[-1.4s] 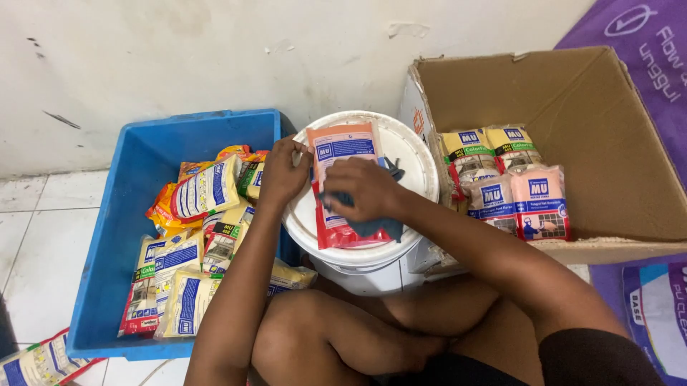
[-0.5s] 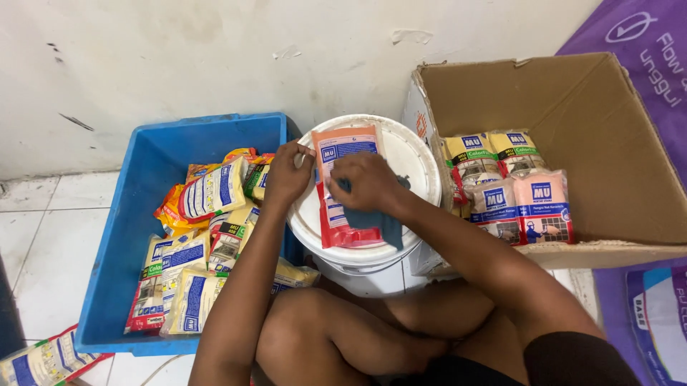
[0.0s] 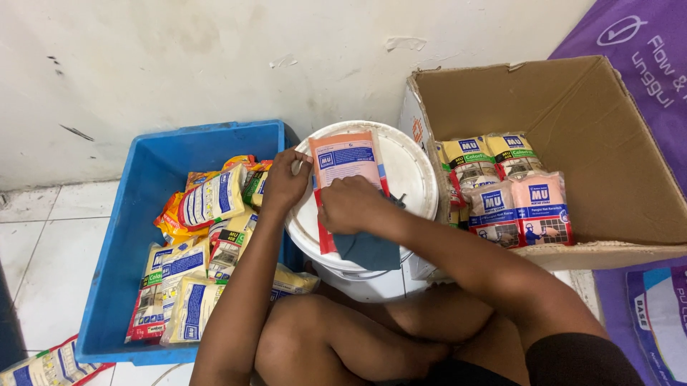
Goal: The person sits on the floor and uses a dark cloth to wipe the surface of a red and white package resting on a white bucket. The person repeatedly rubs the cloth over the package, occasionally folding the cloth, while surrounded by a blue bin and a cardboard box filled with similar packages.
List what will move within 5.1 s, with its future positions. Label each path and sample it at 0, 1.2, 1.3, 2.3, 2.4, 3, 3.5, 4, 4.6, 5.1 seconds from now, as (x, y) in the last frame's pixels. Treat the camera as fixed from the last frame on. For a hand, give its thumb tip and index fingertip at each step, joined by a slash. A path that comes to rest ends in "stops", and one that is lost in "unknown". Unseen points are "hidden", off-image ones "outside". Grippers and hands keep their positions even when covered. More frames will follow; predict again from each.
dark teal cloth: (367, 238) (369, 198) (373, 184) (346, 189) (342, 181) (335, 172) (347, 180) (344, 154) (364, 159) (347, 207)
left hand: (310, 160)/(310, 163) (310, 159)/(307, 165) (310, 159)/(307, 165) (305, 158)/(305, 162) (305, 159)/(304, 161) (305, 161)/(306, 161) (297, 146)/(307, 162) (308, 158)/(307, 162) stops
right hand: (320, 212)/(335, 211) (338, 155)/(339, 148) (351, 151)/(352, 131) (315, 231)/(307, 224) (315, 211)/(309, 201) (332, 190)/(319, 171) (325, 199)/(320, 191) (338, 185)/(330, 145) (358, 154)/(367, 137) (329, 216)/(330, 196)

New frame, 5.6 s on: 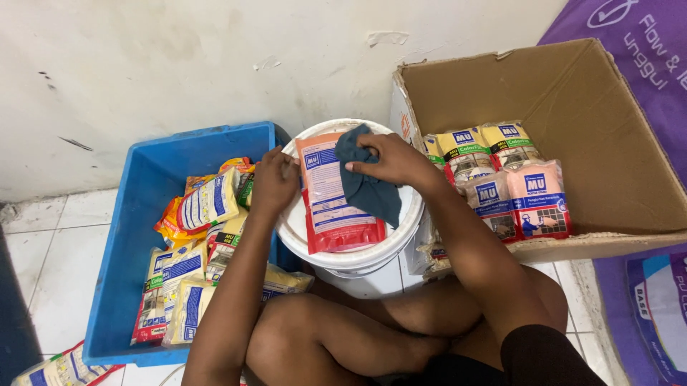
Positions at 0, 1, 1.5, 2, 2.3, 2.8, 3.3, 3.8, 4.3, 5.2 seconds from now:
dark teal cloth: (366, 178) (365, 179) (363, 180) (361, 178) (360, 183) (362, 183) (363, 182) (359, 191) (358, 183) (344, 176)
left hand: (297, 161)/(294, 166) (328, 161)/(309, 124) (329, 157)/(313, 119) (330, 156)/(289, 117) (335, 162)/(311, 124) (329, 157)/(324, 129) (329, 158)/(326, 134) (323, 151)/(308, 132) (260, 145)/(266, 125) (274, 142)/(280, 128)
right hand: (350, 166)/(360, 159) (348, 153)/(359, 153) (336, 171)/(329, 124) (335, 172)/(331, 147) (332, 171)/(337, 117) (333, 163)/(343, 110) (335, 169)/(331, 145) (329, 182)/(322, 160) (333, 155)/(343, 130) (318, 147)/(324, 134)

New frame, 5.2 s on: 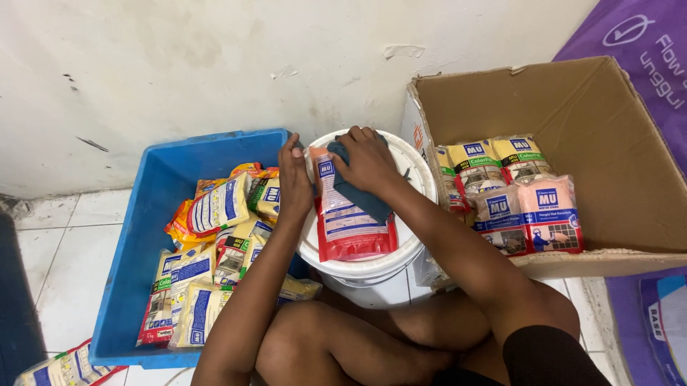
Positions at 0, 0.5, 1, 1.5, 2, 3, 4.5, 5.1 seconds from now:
dark teal cloth: (357, 184) (355, 186) (364, 187) (367, 183) (370, 184) (359, 135) (350, 146) (344, 180)
left hand: (292, 150)/(297, 136) (292, 151)/(307, 142) (325, 162)/(326, 155) (331, 165)/(321, 144) (336, 170)/(333, 152) (323, 160)/(320, 158) (316, 166)/(312, 156) (314, 164)/(330, 160)
right hand: (333, 156)/(339, 144) (326, 166)/(323, 149) (333, 156)/(329, 152) (363, 162)/(342, 127) (383, 175)/(358, 155) (372, 138)/(386, 144) (364, 144)/(362, 133) (349, 216)/(357, 194)

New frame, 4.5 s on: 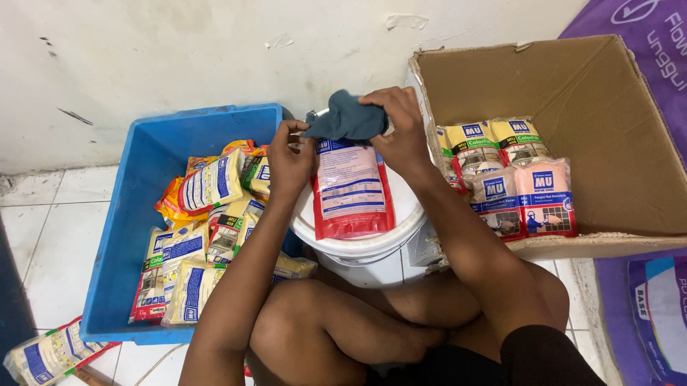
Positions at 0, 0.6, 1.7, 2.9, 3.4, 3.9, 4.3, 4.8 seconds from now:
dark teal cloth: (347, 119) (339, 154) (340, 145) (347, 150) (343, 136) (339, 155) (336, 159) (347, 128)
left hand: (310, 140)/(307, 128) (308, 138)/(325, 133) (327, 139)/(322, 135) (359, 195)/(350, 141) (337, 157)/(335, 155) (322, 139)/(321, 135) (322, 148)/(320, 145) (338, 171)/(335, 131)
right hand: (361, 116)/(360, 103) (344, 191)/(352, 169) (346, 151)/(344, 113) (364, 176)/(356, 149) (360, 156)/(348, 119) (345, 138)/(348, 137) (334, 184)/(323, 151) (342, 156)/(343, 107)

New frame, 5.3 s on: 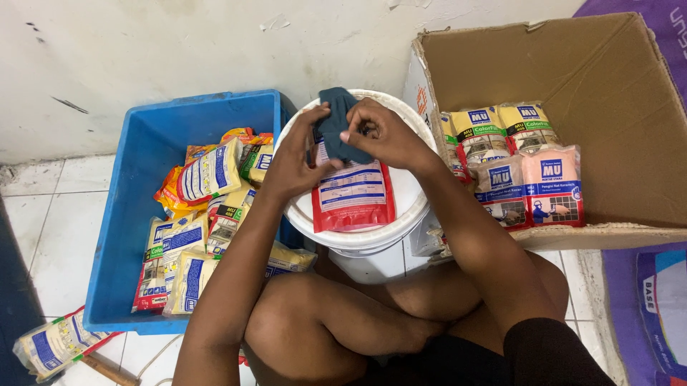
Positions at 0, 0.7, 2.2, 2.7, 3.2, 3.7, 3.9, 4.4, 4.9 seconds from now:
dark teal cloth: (340, 127) (340, 136) (338, 135) (338, 146) (340, 146) (353, 143) (354, 144) (349, 142) (334, 130)
left hand: (349, 164)/(330, 111) (321, 145)/(313, 145) (301, 128)/(303, 134) (308, 135)/(308, 137) (317, 138)/(309, 128) (360, 164)/(349, 150) (367, 159)/(345, 150) (363, 181)/(358, 144) (354, 162)/(337, 134)
right hand: (343, 135)/(349, 134) (354, 131)/(344, 122) (358, 154)/(328, 120) (341, 151)/(325, 116) (351, 152)/(327, 124) (356, 121)/(350, 115) (359, 118)/(353, 116) (362, 115)/(355, 111) (373, 134)/(372, 130)

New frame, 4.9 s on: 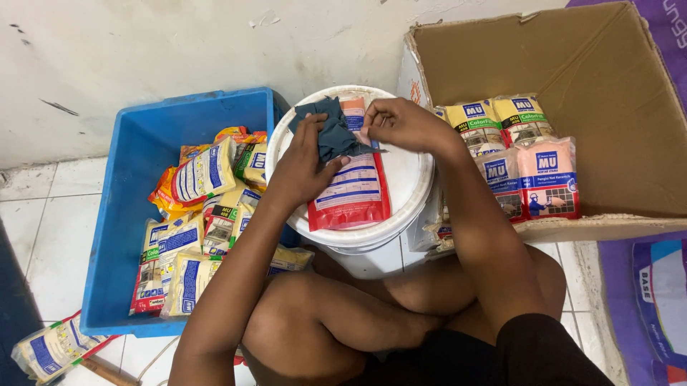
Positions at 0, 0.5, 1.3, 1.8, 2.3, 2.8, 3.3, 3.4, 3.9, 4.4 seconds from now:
left hand: (349, 161)/(330, 133) (337, 160)/(331, 128) (349, 161)/(331, 108) (373, 152)/(367, 142) (371, 151)/(359, 151) (373, 150)/(363, 148) (374, 149)/(363, 146) (373, 150)/(364, 147) (370, 150)/(359, 121) (349, 151)/(355, 124)
right hand: (367, 132)/(366, 128) (380, 149)/(377, 144) (376, 126)/(388, 148) (367, 137)/(383, 161) (370, 132)/(378, 152) (375, 132)/(377, 141) (380, 138)/(381, 145) (380, 141)/(380, 149) (370, 146)/(381, 160) (390, 122)/(386, 142)

